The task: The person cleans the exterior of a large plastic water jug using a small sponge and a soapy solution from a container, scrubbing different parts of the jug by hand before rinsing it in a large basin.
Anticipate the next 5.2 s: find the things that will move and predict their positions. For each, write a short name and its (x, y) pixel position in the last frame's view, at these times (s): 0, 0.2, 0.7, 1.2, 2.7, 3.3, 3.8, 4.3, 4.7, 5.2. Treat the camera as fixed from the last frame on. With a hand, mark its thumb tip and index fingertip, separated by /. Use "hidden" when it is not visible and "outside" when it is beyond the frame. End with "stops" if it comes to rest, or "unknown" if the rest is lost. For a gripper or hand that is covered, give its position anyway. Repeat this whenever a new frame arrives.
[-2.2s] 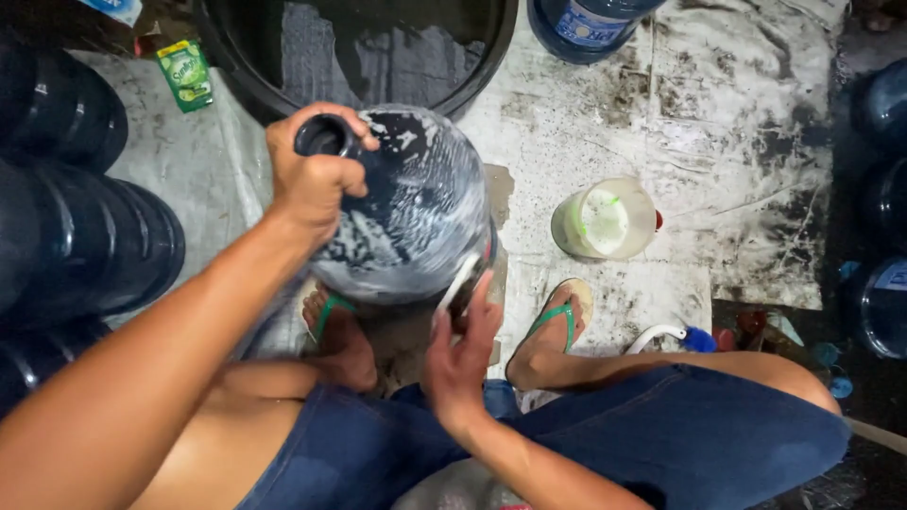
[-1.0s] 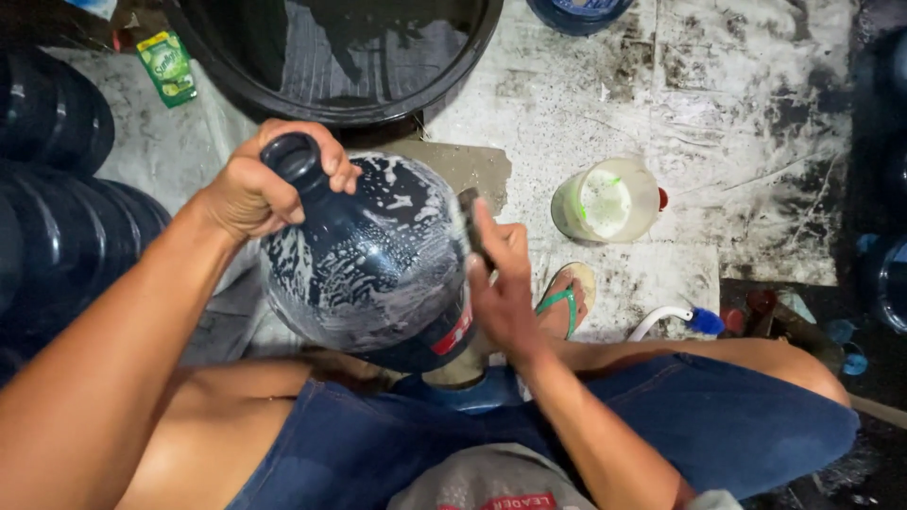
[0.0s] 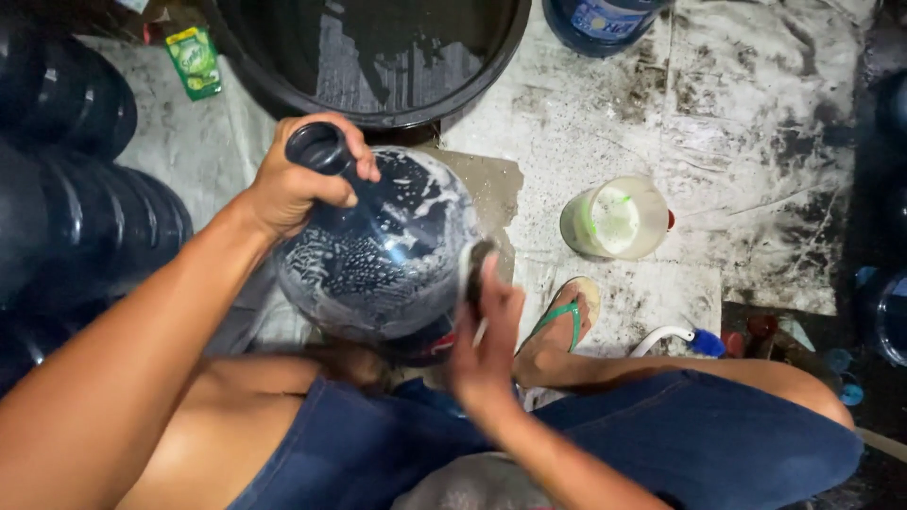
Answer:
large blue plastic water jug: (380, 248) (393, 256) (404, 278) (394, 278) (428, 227) (407, 204) (398, 201) (410, 202) (418, 195) (416, 192)
small dark scrubbing sponge: (478, 273) (505, 264) (501, 224) (442, 309) (630, 215) (624, 190) (491, 239) (511, 246) (510, 243) (473, 264)
left hand: (360, 208)/(363, 157) (385, 215)/(389, 168) (422, 235)/(435, 203) (429, 233)/(437, 202) (384, 175)/(365, 114) (345, 96)/(317, 98) (350, 111)/(314, 115) (355, 130)/(322, 122) (355, 118)/(325, 118) (352, 114)/(322, 114)
right hand: (469, 310)/(492, 263) (492, 287)/(520, 248) (514, 269)/(506, 215) (468, 362)/(429, 312) (618, 215)/(618, 211) (630, 186)/(619, 186) (485, 258)/(513, 224) (507, 253)/(532, 237) (509, 251)/(530, 230) (462, 283)/(499, 249)

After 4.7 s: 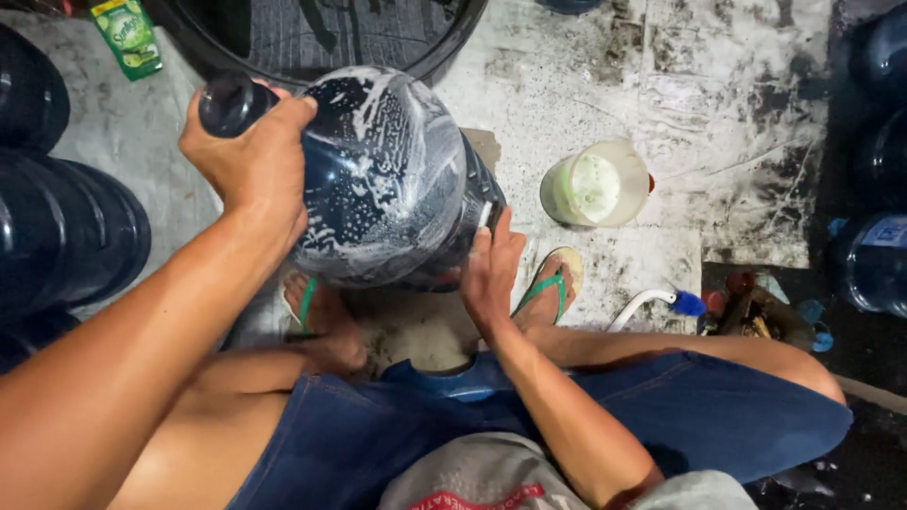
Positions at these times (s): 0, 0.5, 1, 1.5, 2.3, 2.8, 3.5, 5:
large blue plastic water jug: (385, 178) (383, 176) (381, 176) (389, 179) (363, 208) (360, 203) (360, 205) (371, 209)
small dark scrubbing sponge: (490, 221) (452, 247) (480, 221) (498, 213) (461, 259) (474, 222) (473, 201) (478, 255)
left hand: (304, 95)/(269, 96) (300, 91)/(265, 93) (310, 94)/(278, 89) (351, 121)/(307, 92) (333, 153)/(306, 108) (325, 128)/(307, 108) (318, 126)/(296, 107) (315, 152)/(296, 105)
right hand: (489, 230)/(510, 205) (442, 269)/(479, 229) (470, 234)/(505, 205) (487, 231)/(517, 205) (449, 299)/(450, 256) (469, 234)/(499, 210) (474, 210)/(478, 181) (480, 265)/(466, 271)

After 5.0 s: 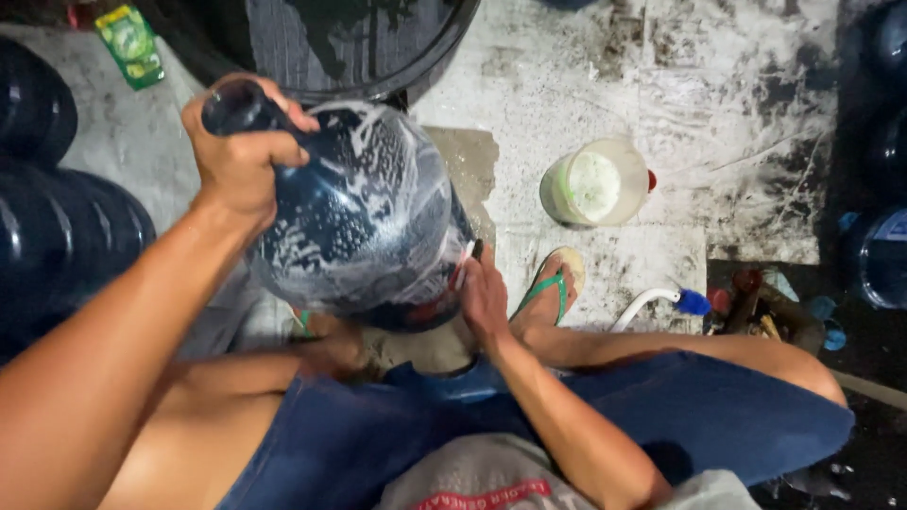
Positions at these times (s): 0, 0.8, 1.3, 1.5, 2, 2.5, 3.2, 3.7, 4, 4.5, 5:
large blue plastic water jug: (359, 213) (358, 208) (355, 199) (358, 192) (353, 196) (351, 191) (359, 199) (358, 207) (351, 215) (360, 219) (345, 220)
small dark scrubbing sponge: (472, 256) (476, 260) (475, 255) (436, 240) (430, 254) (443, 259) (465, 233) (445, 217) (475, 241) (469, 237) (461, 230)
left hand: (302, 157)/(283, 112) (293, 148)/(274, 105) (275, 117)/(243, 115) (275, 114)/(227, 114) (265, 108)/(208, 124) (249, 107)/(172, 96) (264, 123)/(252, 120) (276, 128)/(257, 117) (247, 136)/(221, 117) (283, 153)/(265, 117) (305, 159)/(285, 121)
right hand: (473, 267)/(460, 273) (473, 266)/(479, 246) (468, 264)/(493, 246) (424, 264)/(459, 221) (432, 278)/(435, 238) (449, 290)/(443, 245) (461, 246)/(480, 218) (448, 234)/(464, 198) (471, 238)/(485, 219) (469, 237)/(471, 226) (457, 245)/(464, 221)

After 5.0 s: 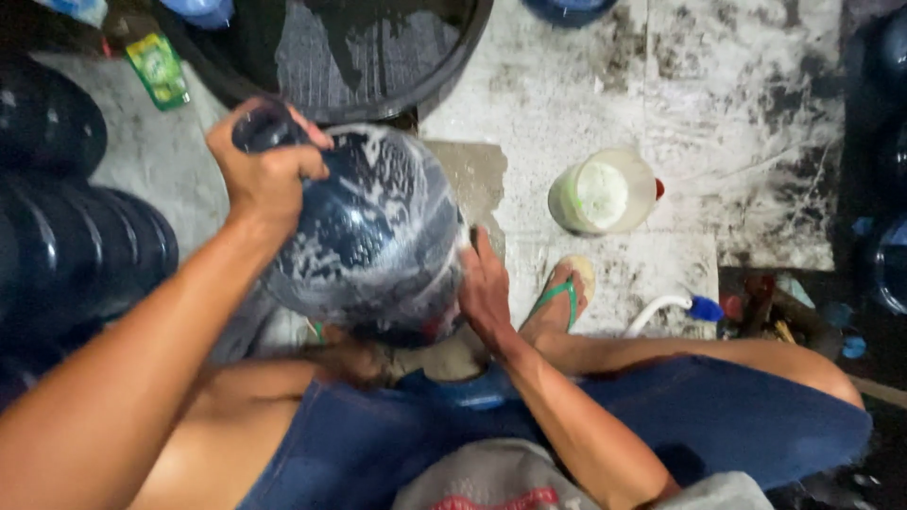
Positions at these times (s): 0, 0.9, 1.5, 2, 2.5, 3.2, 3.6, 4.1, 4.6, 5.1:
large blue plastic water jug: (363, 229) (365, 231) (365, 243) (334, 242) (321, 258) (350, 225) (353, 220) (350, 217) (347, 222) (355, 220)
small dark scrubbing sponge: (472, 239) (614, 202) (578, 133) (421, 236) (423, 276) (399, 305) (404, 291) (449, 236) (456, 231) (399, 300)
left hand: (326, 173)/(309, 138) (336, 139)/(306, 118) (378, 160)/(350, 125) (305, 144)/(280, 133) (268, 140)/(233, 144) (263, 115)/(222, 108) (264, 111)/(234, 112) (269, 109)/(242, 111) (272, 109)/(238, 118) (277, 111)/(245, 109)
right hand: (468, 254)/(475, 231) (607, 203)/(612, 204) (565, 155)/(577, 118) (447, 280)/(420, 242) (434, 293)/(424, 266) (416, 318)/(410, 291) (424, 303)/(414, 287) (446, 269)/(445, 247) (469, 266)/(456, 234) (411, 342)/(402, 300)

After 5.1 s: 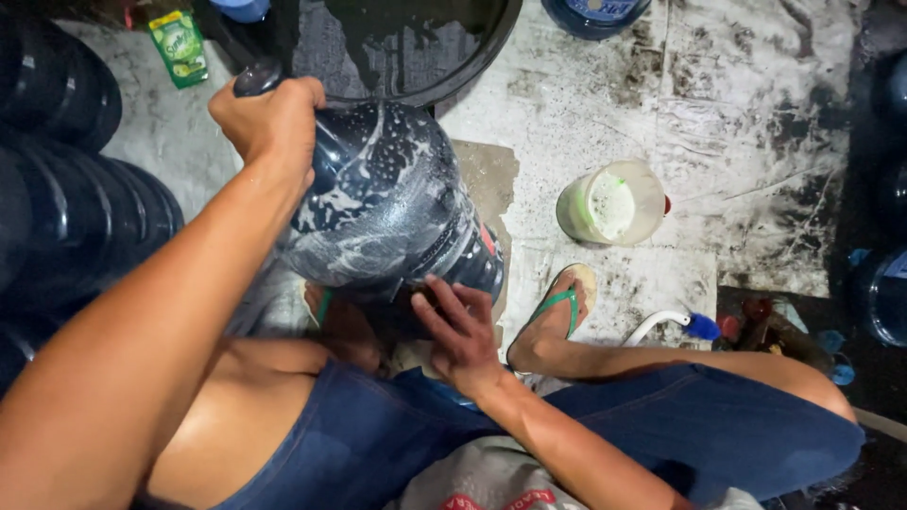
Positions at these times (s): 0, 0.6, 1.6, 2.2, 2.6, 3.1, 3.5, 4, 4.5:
large blue plastic water jug: (383, 210) (388, 211) (448, 238) (449, 207) (401, 212) (379, 215) (388, 226) (392, 241) (404, 251)
small dark scrubbing sponge: (422, 292) (486, 219) (623, 208) (624, 175) (487, 219) (451, 255) (463, 280) (478, 283) (488, 267)
left hand: (318, 95)/(287, 91) (328, 97)/(301, 91) (389, 189)/(355, 189) (385, 179)/(347, 165) (299, 184)/(267, 175) (282, 207)/(239, 205) (302, 225)/(259, 223) (309, 239)/(271, 245) (324, 254)/(280, 256)
right hand: (432, 334)/(425, 292) (482, 250)/(492, 212) (611, 204)/(619, 199) (610, 193)/(613, 169) (477, 243)/(488, 204) (453, 283)/(464, 242) (462, 299)/(478, 254) (479, 303)/(490, 262) (492, 278)/(507, 238)

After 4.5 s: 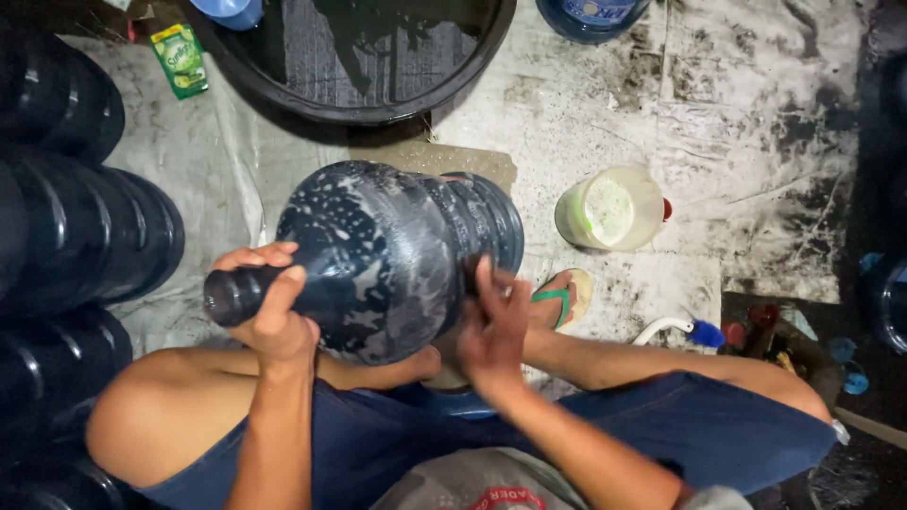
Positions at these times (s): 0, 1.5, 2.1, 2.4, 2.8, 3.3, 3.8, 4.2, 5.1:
large blue plastic water jug: (385, 259) (386, 248) (415, 266) (402, 248) (406, 263) (405, 266) (421, 272) (409, 270) (407, 270)
small dark scrubbing sponge: (473, 273) (533, 219) (464, 181) (476, 237) (485, 233) (465, 199) (492, 210) (489, 220) (482, 250)
left hand: (302, 264)/(257, 266) (285, 268)/(237, 254) (347, 302)/(303, 279) (317, 285)/(270, 271) (311, 278)/(271, 279) (317, 272)/(282, 279) (341, 274)/(299, 279) (308, 283)/(269, 278) (305, 279)/(267, 278)
right hand: (478, 285)/(492, 245) (524, 239)/(542, 207) (460, 198)/(455, 171) (463, 263)/(475, 224) (479, 269)/(492, 228) (474, 230)/(477, 195) (498, 248)/(499, 209) (494, 251)/(496, 215) (485, 280)/(482, 234)

